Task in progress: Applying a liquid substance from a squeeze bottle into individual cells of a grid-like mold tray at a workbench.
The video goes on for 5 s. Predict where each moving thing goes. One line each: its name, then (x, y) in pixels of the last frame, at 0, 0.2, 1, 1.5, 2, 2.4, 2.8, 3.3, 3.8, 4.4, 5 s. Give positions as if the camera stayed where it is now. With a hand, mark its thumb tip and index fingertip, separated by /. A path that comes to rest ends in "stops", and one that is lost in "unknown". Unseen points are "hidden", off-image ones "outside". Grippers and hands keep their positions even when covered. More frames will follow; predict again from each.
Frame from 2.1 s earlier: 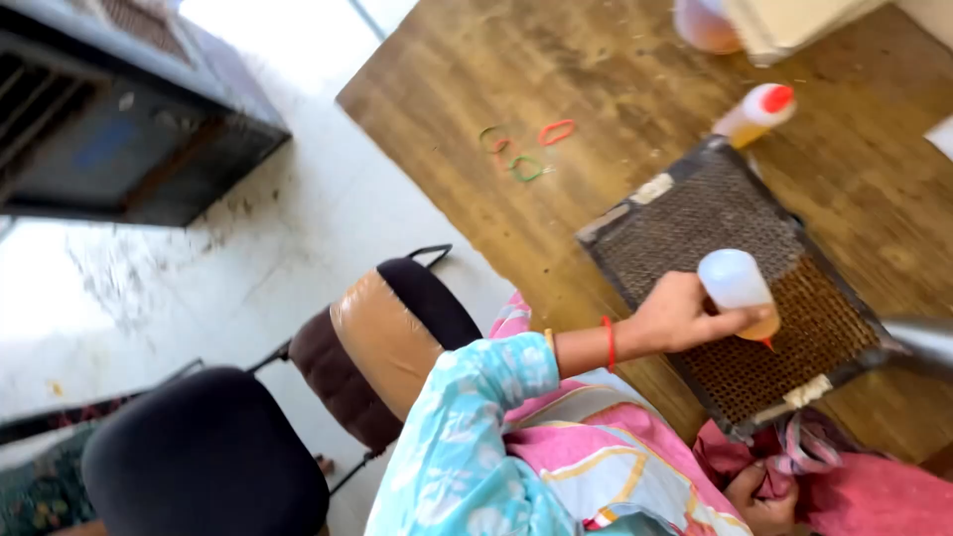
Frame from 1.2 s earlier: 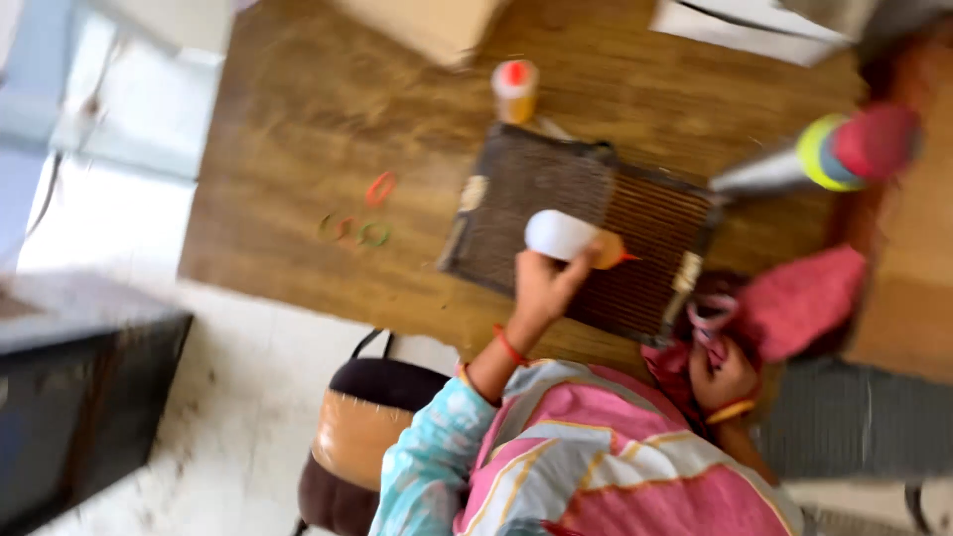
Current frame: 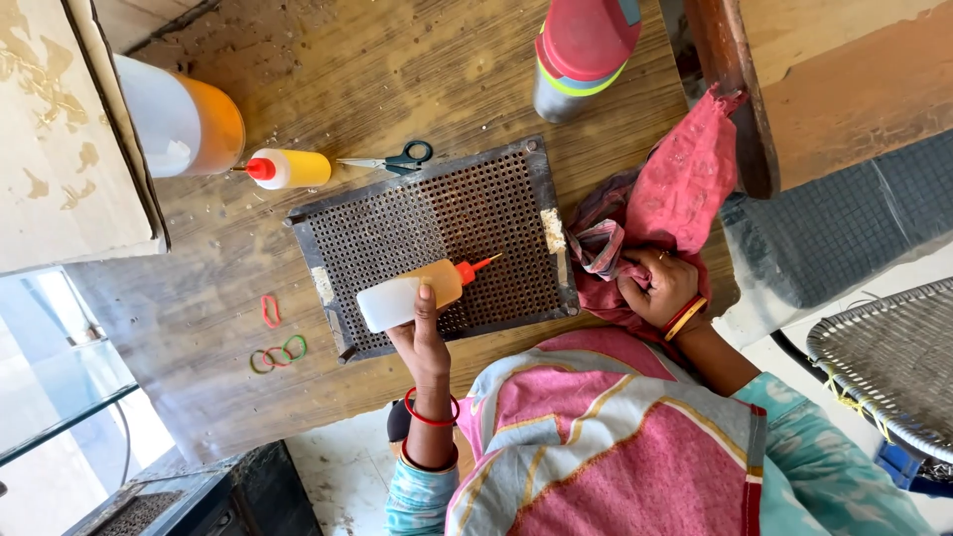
translucent squeeze bottle with red nozzle: (417, 293) (417, 296) (420, 303) (421, 305) (423, 308) (422, 312) (424, 318) (425, 323) (426, 323) (428, 328) (429, 332)
left hand: (422, 291)/(420, 282) (423, 294)/(419, 285) (425, 301)/(423, 294) (428, 303)/(427, 298) (431, 305)/(427, 300) (429, 311)/(425, 304) (432, 317)/(425, 309) (433, 321)/(427, 315) (436, 323)/(428, 316) (440, 327)/(431, 322) (441, 333)/(431, 326)

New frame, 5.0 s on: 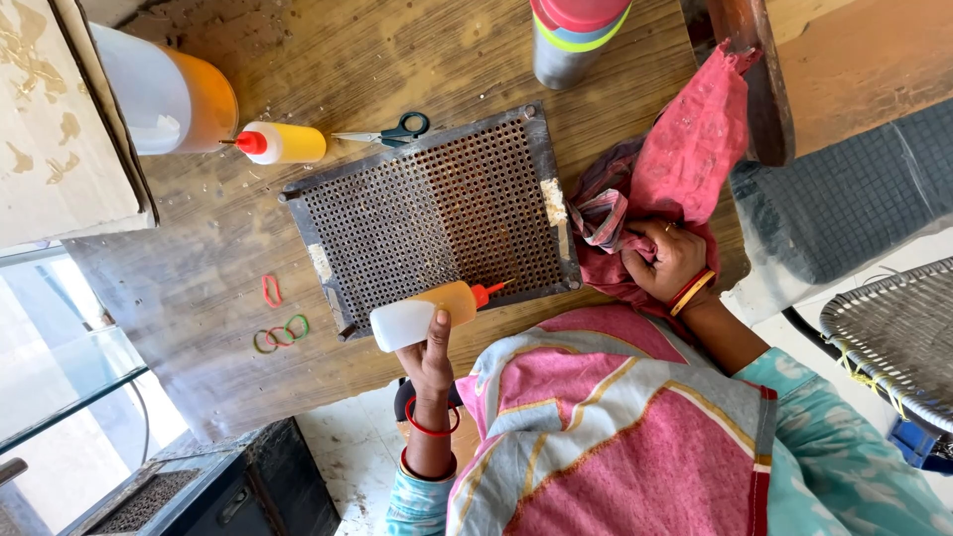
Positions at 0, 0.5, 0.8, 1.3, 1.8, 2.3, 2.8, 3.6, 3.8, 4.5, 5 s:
translucent squeeze bottle with red nozzle: (427, 314) (428, 315) (427, 319) (431, 320) (379, 214) (384, 205) (386, 212) (388, 217) (390, 219) (392, 228) (394, 230)
left hand: (439, 315)/(429, 308) (440, 317)/(429, 308) (440, 320)/(429, 311) (441, 318)/(432, 310) (383, 210)/(376, 200) (393, 199)/(387, 191) (393, 206)/(385, 198) (393, 213)/(386, 204) (397, 213)/(390, 205) (399, 224)/(390, 215) (401, 227)/(391, 217)

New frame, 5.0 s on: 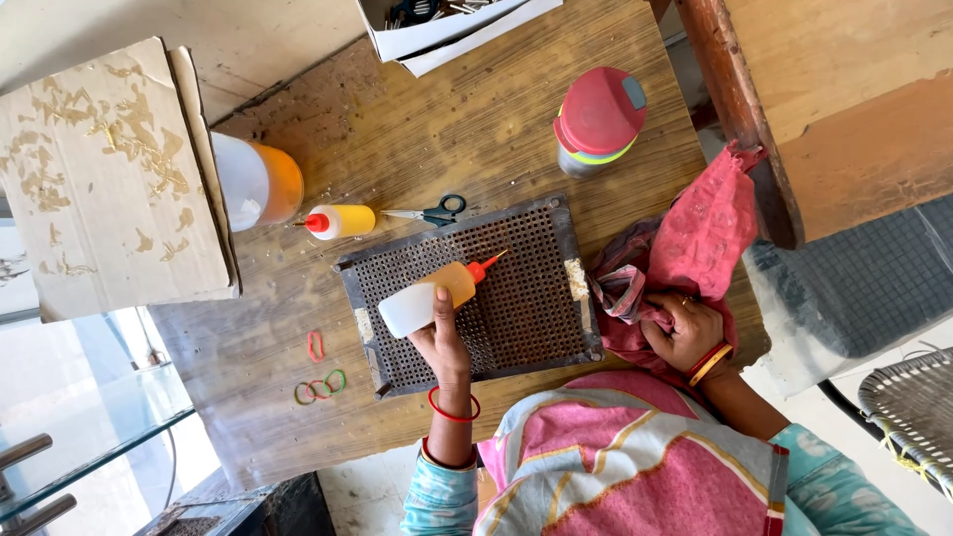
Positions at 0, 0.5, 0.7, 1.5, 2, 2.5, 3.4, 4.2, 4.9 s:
translucent squeeze bottle with red nozzle: (432, 296) (433, 299) (434, 305) (436, 311) (437, 314) (439, 321) (441, 324) (443, 336) (442, 338)
left hand: (439, 294)/(429, 283) (439, 298)/(433, 288) (439, 303)/(433, 294) (440, 308)/(435, 297) (441, 312)/(435, 301) (444, 319)/(439, 308) (447, 323)/(445, 314) (449, 333)/(446, 325) (448, 336)/(444, 328)

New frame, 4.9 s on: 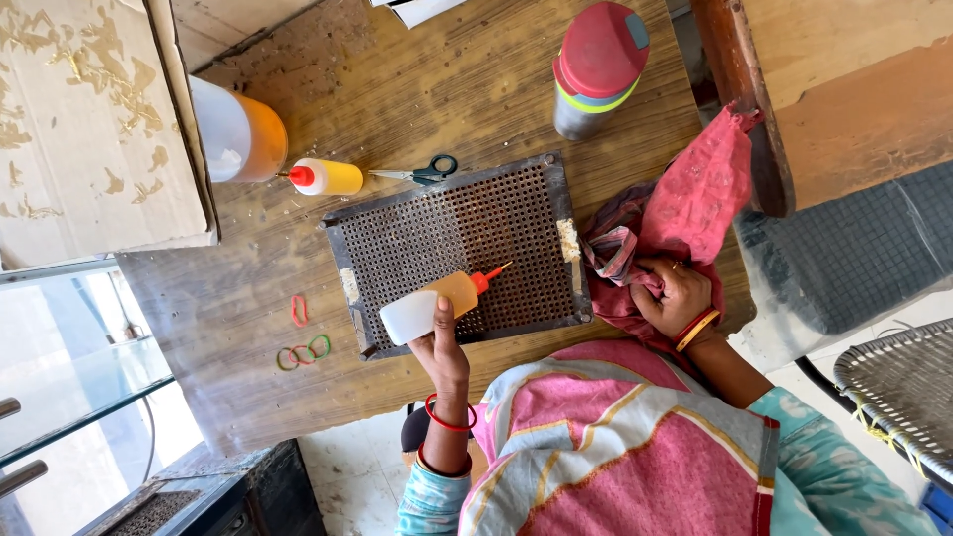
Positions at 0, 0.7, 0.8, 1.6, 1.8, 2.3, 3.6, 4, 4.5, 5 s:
translucent squeeze bottle with red nozzle: (433, 305) (435, 309) (435, 308) (435, 317) (437, 319) (441, 322) (439, 331) stops
left hand: (440, 303)/(436, 296) (441, 307)/(440, 302) (442, 306)/(441, 302) (444, 314)/(440, 310) (444, 317)/(438, 310) (446, 320)/(442, 316) (445, 329)/(441, 323) (448, 330)/(442, 324) stops

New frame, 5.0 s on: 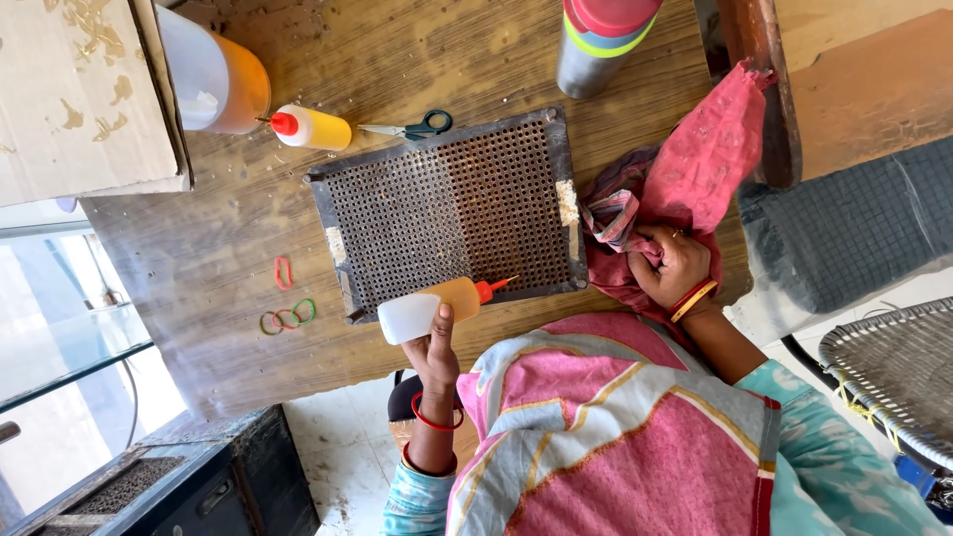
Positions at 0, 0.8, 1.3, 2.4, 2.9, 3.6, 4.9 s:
translucent squeeze bottle with red nozzle: (433, 308) (437, 312) (435, 312) (552, 335) (549, 336) (528, 317) (385, 200)
pink cloth rag: (673, 194) (676, 195) (676, 196) hidden hidden (652, 248) (687, 205)
left hand: (442, 308)/(436, 302) (445, 311)/(438, 305) (443, 312)/(438, 306) (555, 357)/(576, 324) (560, 370)/(583, 328) (540, 321)/(552, 307) (393, 185)/(394, 183)

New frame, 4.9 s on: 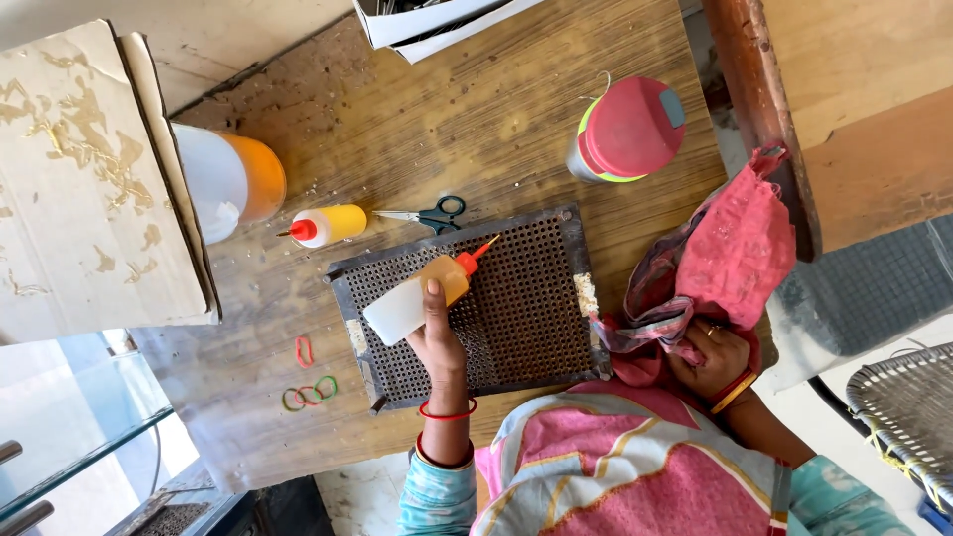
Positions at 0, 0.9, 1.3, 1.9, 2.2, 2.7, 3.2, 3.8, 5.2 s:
translucent squeeze bottle with red nozzle: (421, 296) (422, 300) (424, 295) (565, 370) (563, 358) (427, 301) (429, 300) (431, 305) (433, 319)
pink cloth rag: (706, 277) (701, 275) (712, 278) (656, 292) (664, 307) (689, 259) stops
left hand: (430, 286)/(427, 275) (429, 290)/(426, 275) (433, 287)/(426, 273) (577, 373)/(579, 358) (552, 353)/(593, 354) (440, 293)/(434, 279) (440, 293)/(436, 280) (440, 296)/(436, 282) (445, 313)/(439, 298)
right hand: (668, 346)/(678, 329) (663, 346)/(678, 329) (685, 342)/(685, 332) (670, 369)/(670, 359) (689, 372)/(682, 342) (663, 326)/(680, 318) stops

